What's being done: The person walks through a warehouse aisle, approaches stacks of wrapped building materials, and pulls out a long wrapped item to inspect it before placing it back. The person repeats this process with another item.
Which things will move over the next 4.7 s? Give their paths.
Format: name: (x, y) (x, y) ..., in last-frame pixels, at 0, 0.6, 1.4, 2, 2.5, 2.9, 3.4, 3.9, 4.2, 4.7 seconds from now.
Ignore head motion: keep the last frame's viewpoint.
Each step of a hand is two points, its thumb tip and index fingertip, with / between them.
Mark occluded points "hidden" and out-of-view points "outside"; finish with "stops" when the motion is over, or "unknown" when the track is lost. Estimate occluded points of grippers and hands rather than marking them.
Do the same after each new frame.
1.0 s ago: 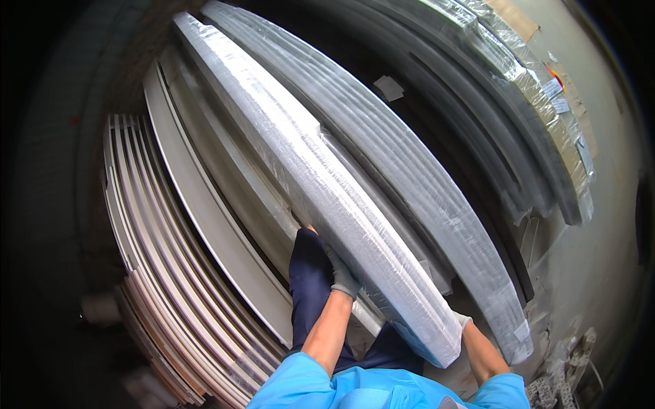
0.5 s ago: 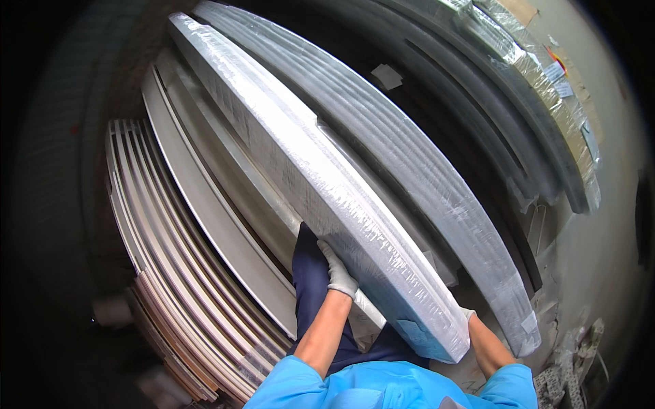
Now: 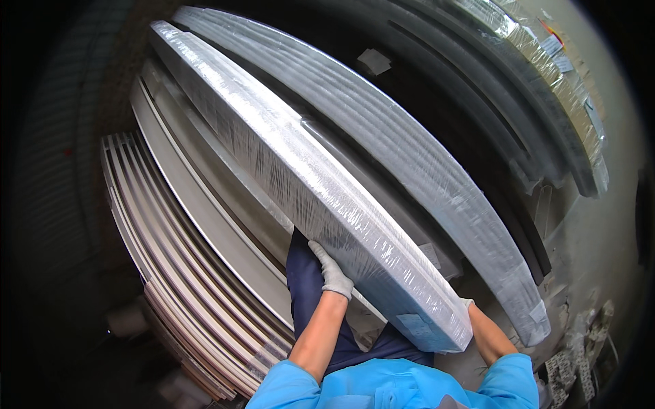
long grey plastic-wrapped bundle with white label: (305, 186) (310, 176) (311, 177) (319, 173) (314, 158) (300, 137) (393, 204) stops
left hand: (310, 241)/(330, 239) (339, 230)/(352, 230) (345, 227)/(353, 224) (348, 217)/(352, 219) (353, 210)/(353, 218) (359, 216)/(345, 221) (307, 291)/(295, 286) (342, 334)/(330, 332) (353, 317)/(330, 312) (376, 316)/(353, 308)

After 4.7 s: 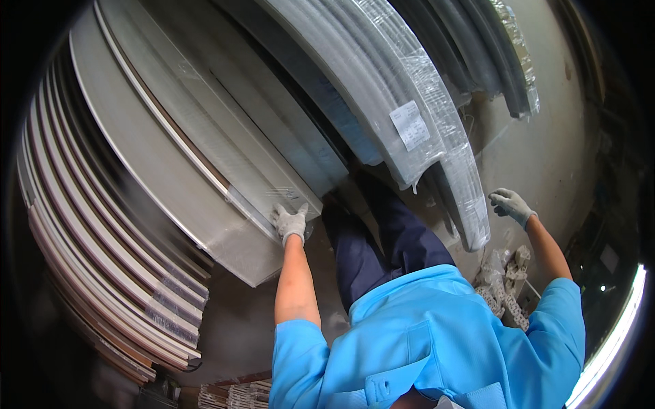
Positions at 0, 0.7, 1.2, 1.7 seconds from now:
left hand: (306, 206)/(274, 203) (308, 216)/(272, 206) (302, 219)/(266, 208) (303, 219)/(266, 208)
right hand: (492, 196)/(490, 199) (456, 250)/(457, 253) (466, 220)/(465, 222) (464, 215)/(467, 217)

